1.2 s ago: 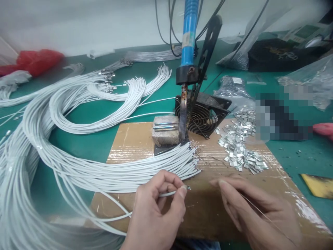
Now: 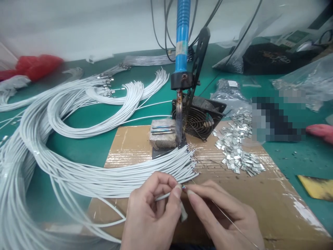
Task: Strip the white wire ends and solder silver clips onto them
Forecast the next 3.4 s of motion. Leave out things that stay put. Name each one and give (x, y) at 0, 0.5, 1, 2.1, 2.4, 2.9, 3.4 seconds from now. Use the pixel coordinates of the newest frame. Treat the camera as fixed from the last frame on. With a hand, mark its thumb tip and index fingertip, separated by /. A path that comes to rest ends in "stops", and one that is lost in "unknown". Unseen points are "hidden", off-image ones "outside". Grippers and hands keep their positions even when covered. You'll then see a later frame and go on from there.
white wire: (163, 197) (164, 196) (163, 196) (163, 198) (166, 205) (155, 192) (154, 190)
thin solder wire: (233, 224) (234, 222) (234, 223) (230, 226) (229, 227) outside (308, 222)
small whitish wrapped tool: (183, 211) (184, 211) (184, 212) (184, 214) (188, 226) (174, 205) (174, 192)
left hand: (184, 185)/(179, 194) (185, 185)/(177, 195) (186, 186)/(177, 196) (185, 187)/(177, 196) (189, 198)/(181, 207) (178, 183)/(171, 189) (177, 182)/(170, 187)
right hand: (187, 193)/(181, 188) (189, 197)/(187, 195) (189, 197)/(187, 197) unknown

